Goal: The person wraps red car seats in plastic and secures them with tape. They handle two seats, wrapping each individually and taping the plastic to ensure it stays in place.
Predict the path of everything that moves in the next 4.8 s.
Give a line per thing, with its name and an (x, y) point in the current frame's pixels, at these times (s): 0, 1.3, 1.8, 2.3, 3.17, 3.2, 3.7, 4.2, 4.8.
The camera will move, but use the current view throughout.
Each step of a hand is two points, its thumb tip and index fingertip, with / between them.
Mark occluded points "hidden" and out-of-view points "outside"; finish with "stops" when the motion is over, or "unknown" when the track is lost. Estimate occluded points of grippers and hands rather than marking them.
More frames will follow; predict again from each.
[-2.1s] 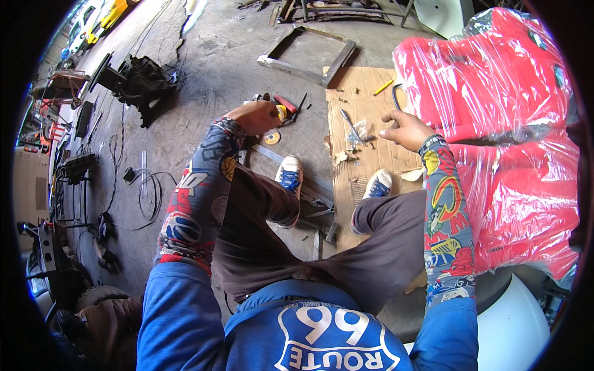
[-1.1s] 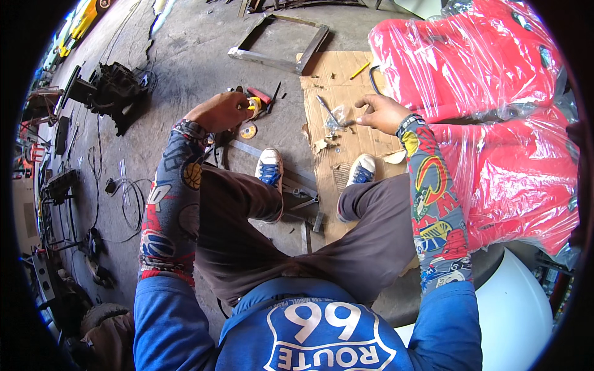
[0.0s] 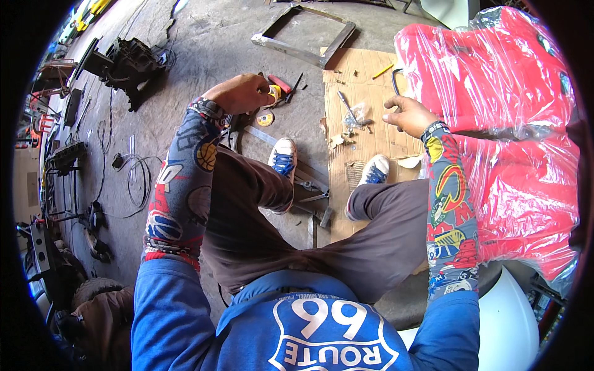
left hand: (270, 100)/(264, 99) (297, 103)/(283, 99) (294, 102)/(278, 100) (296, 103)/(283, 98) (301, 104)/(289, 101) (302, 104)/(290, 101) (299, 102)/(287, 98) (292, 101)/(279, 96) (290, 100)/(273, 99)

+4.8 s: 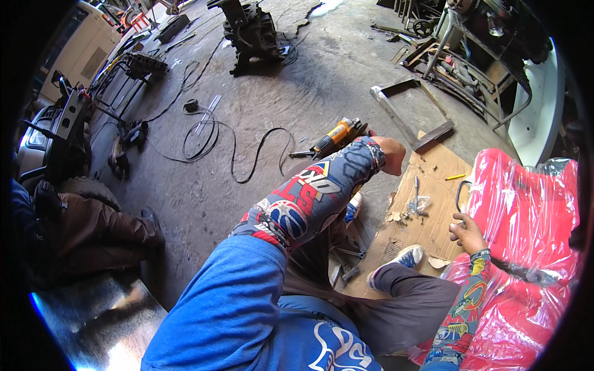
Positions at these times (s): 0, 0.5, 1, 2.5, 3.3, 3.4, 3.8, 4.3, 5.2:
left hand: (397, 172)/(382, 161) (395, 172)/(380, 160) (395, 173)/(382, 150) (391, 171)/(382, 159) (387, 170)/(381, 157) (382, 169)/(375, 157) stops

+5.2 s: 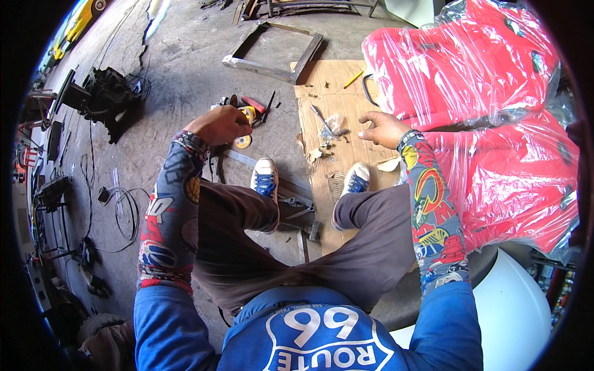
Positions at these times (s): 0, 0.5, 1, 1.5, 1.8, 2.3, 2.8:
left hand: (247, 131)/(242, 130) (243, 129)/(238, 130) (247, 130)/(243, 126) (224, 136)/(221, 129) (115, 291)/(121, 266) (81, 293)/(81, 275) (177, 167)/(173, 171)
right hand: (360, 135)/(364, 123) (361, 133)/(363, 121) (360, 134)/(364, 122) (347, 122)/(350, 111) (315, 103)/(316, 92) (277, 93)/(277, 86) (280, 88)/(284, 72)

